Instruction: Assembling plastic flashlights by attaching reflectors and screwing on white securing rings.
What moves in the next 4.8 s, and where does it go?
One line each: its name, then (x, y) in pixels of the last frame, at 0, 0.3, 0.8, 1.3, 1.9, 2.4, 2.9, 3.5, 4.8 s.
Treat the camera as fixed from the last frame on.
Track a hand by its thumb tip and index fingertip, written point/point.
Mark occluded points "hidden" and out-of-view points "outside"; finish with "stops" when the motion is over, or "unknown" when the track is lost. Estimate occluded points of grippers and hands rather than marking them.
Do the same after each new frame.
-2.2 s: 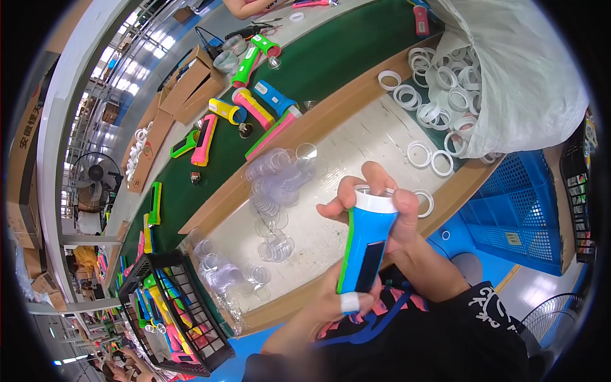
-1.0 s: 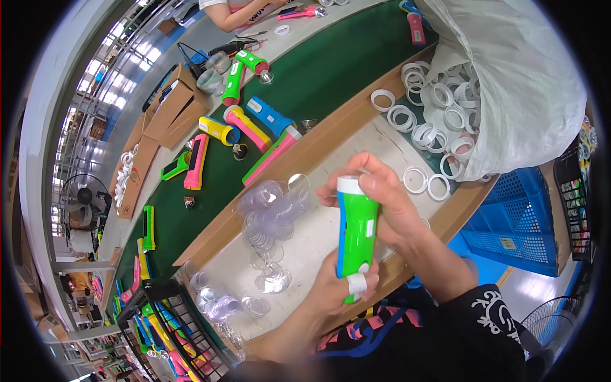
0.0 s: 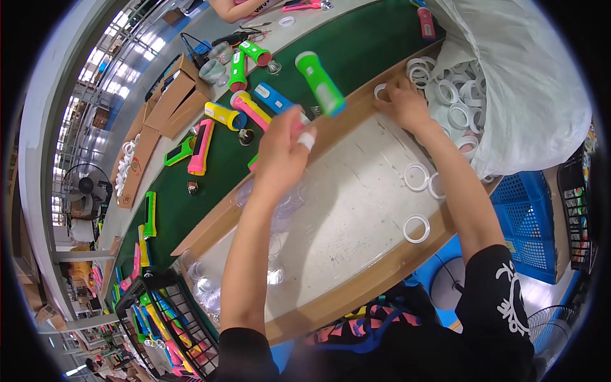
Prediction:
blue and green flashlight: (321, 84) (424, 24) stops
blue and yellow flashlight: (275, 100) (275, 100) (275, 100) (283, 89) (332, 100) (253, 173) (241, 227) (296, 241) (336, 196)
white plastic ring: (384, 94) (363, 110) (323, 176) (334, 164) (324, 182) (328, 204) (331, 201) (361, 194) hidden
left hand: (314, 138)/(295, 114) (301, 190)/(299, 176) (302, 159)/(301, 155) (286, 81)/(283, 81) (332, 146)/(344, 127) (313, 182)/(309, 178) (292, 239)/(238, 217) (306, 283)/(257, 272) (317, 224)/(314, 199)
right hand: (381, 99)/(388, 90) (367, 129)/(369, 120) (330, 196)/(321, 149) (334, 189)/(324, 142) (326, 197)/(325, 149) (332, 217)/(314, 170) (336, 228)/(315, 186) (337, 207)/(328, 187) (358, 143)/(345, 161)

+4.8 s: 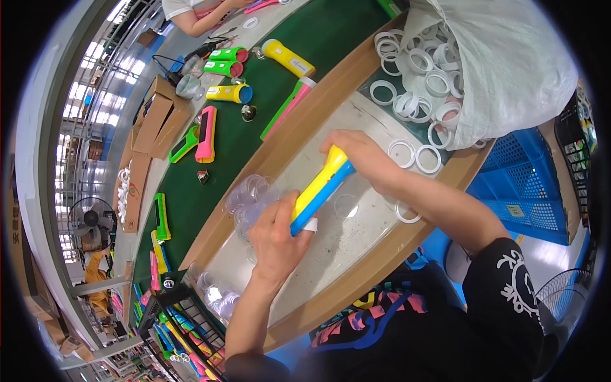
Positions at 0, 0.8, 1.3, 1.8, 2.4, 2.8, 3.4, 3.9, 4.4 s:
blue and yellow flashlight: (321, 189) (346, 197) (324, 134) (280, 69) stops
green and pink flashlight: (223, 68) (223, 68) (223, 68) (223, 68) (223, 68) (223, 68) (223, 68) (242, 55) (243, 56)
green and pink flashlight: (229, 54) (229, 54) (229, 54) (229, 54) (229, 54) (229, 54) (229, 54) (229, 54) (253, 43)
white plastic ring: hidden (352, 145) (329, 97) (298, 77) stops
white plastic ring: hidden hidden hidden hidden (345, 158) (337, 127) (337, 153) (325, 162) (336, 163)
white plastic ring: hidden hidden hidden hidden (335, 203) (322, 168) stops
left hand: (305, 220)/(297, 197) (340, 234)/(367, 207) (333, 160)/(312, 148) (296, 155)/(298, 141) (324, 221)/(330, 206) (307, 229)/(312, 220) (233, 72)/(227, 54) (241, 72)/(238, 46) (250, 70)/(241, 47)
right hand: (332, 133)/(324, 153) (360, 135)/(345, 132) (346, 92)/(355, 74) (407, 108)/(398, 100) (342, 163)/(336, 150) (333, 111)/(324, 125) (347, 128)/(321, 153) (332, 137)/(321, 169) (339, 145)/(327, 175)

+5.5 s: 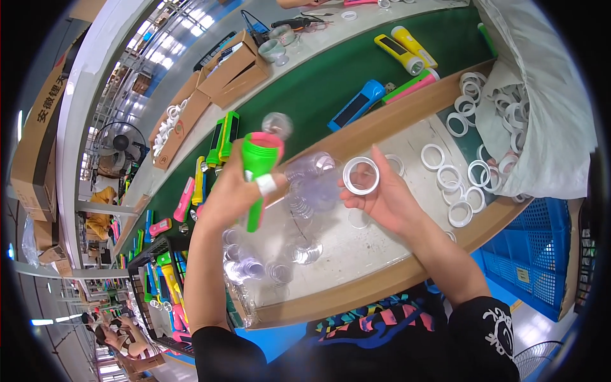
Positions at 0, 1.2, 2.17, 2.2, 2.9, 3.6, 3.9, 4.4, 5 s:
green and pink flashlight: (258, 178) (353, 232) (367, 220) (375, 221) (385, 263) (346, 96) (409, 75) stops
blue and yellow flashlight: (356, 106) (356, 106) (356, 106) (356, 106) (356, 106) (356, 106) (356, 106) (356, 106) (384, 116)
white plastic ring: (361, 176) (373, 225) (376, 202) (384, 201) (396, 231) (319, 84) (393, 53) stops
white plastic ring: (432, 157) (432, 157) (432, 157) (432, 157) (432, 157) (429, 152) (397, 162) (409, 151) (423, 141)
left hand: (282, 179)/(262, 150) (339, 258)/(345, 223) (375, 238)/(359, 193) (381, 242)/(363, 195) (390, 283)/(386, 263) (343, 178)/(344, 155) (337, 189)/(340, 179) (371, 92)/(356, 84) (349, 143)/(344, 122)
right hand: (378, 147)/(351, 171) (357, 260)/(339, 202) (374, 194)/(362, 180) (377, 197)/(370, 178) (404, 227)/(404, 225) (423, 171)/(428, 156) (396, 176)/(400, 151) (428, 144)/(403, 145) (442, 138)/(415, 129)

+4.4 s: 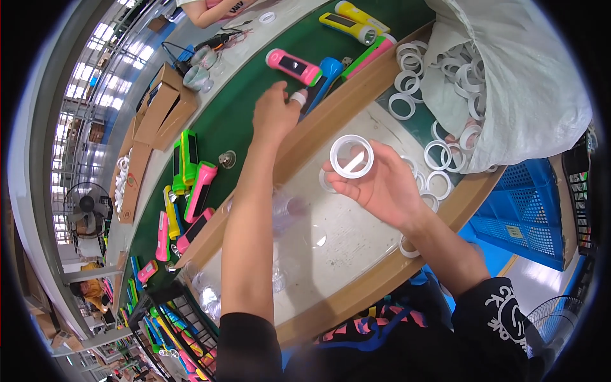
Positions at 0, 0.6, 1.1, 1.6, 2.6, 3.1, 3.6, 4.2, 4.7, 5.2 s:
blue and yellow flashlight: (321, 84) (299, 133) (305, 200) (326, 281) (327, 253) (331, 263) (347, 257) (348, 239) (354, 263) (307, 205)
white plastic ring: (351, 157) (364, 141) (355, 162) (349, 245) (344, 213) (335, 209) (361, 224) (354, 200) (368, 229) (324, 154)
left hand: (304, 95)/(288, 90) (280, 169)/(272, 145) (292, 244)/(277, 208) (339, 313)/(338, 282) (334, 270)/(330, 245) (329, 291)/(337, 261) (361, 284)/(342, 261) (365, 284)/(353, 252) (363, 301)/(355, 270) (282, 217)/(311, 207)
right hand: (373, 141)/(345, 150) (389, 130)/(356, 128) (370, 151)/(344, 136) (365, 271)/(315, 229) (361, 197)/(323, 196) (355, 206)/(322, 197) (366, 231)/(364, 218) (352, 198)/(342, 185) (387, 239)/(377, 226) (361, 164)/(352, 163)

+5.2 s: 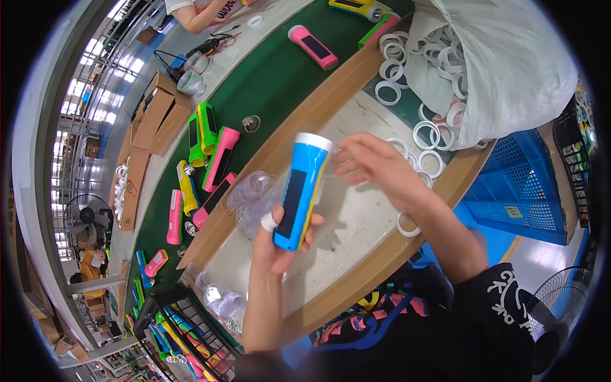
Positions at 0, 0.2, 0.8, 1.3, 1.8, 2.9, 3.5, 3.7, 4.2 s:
blue and yellow flashlight: (302, 191) (265, 122) (287, 90) stops
green and pink flashlight: (221, 159) (221, 159) (221, 159) (229, 142) (234, 169) (268, 249) (309, 289) (305, 235) (316, 227)
white plastic ring: (314, 141) (265, 82) (279, 67) stops
white plastic ring: (328, 164) (327, 165) (324, 183) (317, 187) (321, 170) (327, 223) (353, 278) (336, 209) (348, 201)
left hand: (278, 204)/(306, 195) (249, 141)/(263, 136) (300, 227)/(304, 216) (230, 159)/(214, 151) (227, 203)/(212, 180) (237, 279)/(241, 248) (295, 297)/(287, 261) (280, 262)/(286, 238) (290, 260)/(295, 231)
right hand: (350, 147)/(342, 148) (334, 177)/(333, 155) (332, 196)/(314, 161) (326, 209)/(305, 167) (322, 194)/(319, 137) (333, 236)/(306, 199) (341, 294)/(301, 248) (322, 181)/(300, 191) (335, 168)/(308, 191)

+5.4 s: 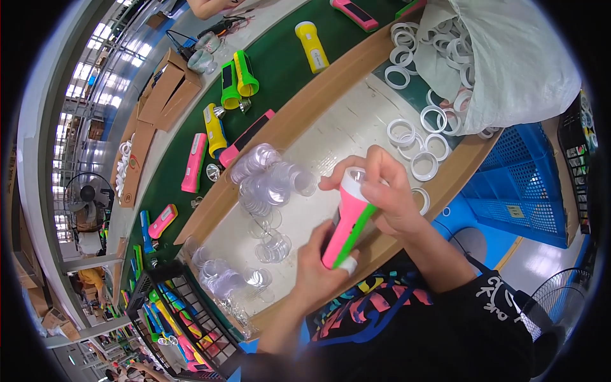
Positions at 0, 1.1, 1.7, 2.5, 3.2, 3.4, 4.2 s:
green and pink flashlight: (349, 220) (353, 208) (315, 81) (356, 33) stops
green and yellow flashlight: (245, 74) (245, 74) (245, 74) (285, 62) (349, 78) stops
green and yellow flashlight: (229, 85) (229, 85) (229, 85) (258, 60) (337, 129) stops
white plastic ring: (362, 182) (366, 158) (328, 52) (377, 20) stops
white plastic ring: (397, 77) (397, 77) (398, 77) (397, 68) (325, 175) (322, 177) (368, 144)
left hand: (357, 252)/(334, 220) (365, 259)/(372, 222) (324, 113)/(299, 92) (267, 107)/(259, 82) (281, 183)/(287, 173) (276, 178)/(277, 168) (324, 167)/(319, 131)
right hand: (365, 184)/(367, 179) (374, 157)/(336, 133) (392, 91)/(401, 74) (392, 78)/(395, 76) (332, 192)/(319, 153) (328, 196)/(316, 157) (360, 168)/(368, 120)

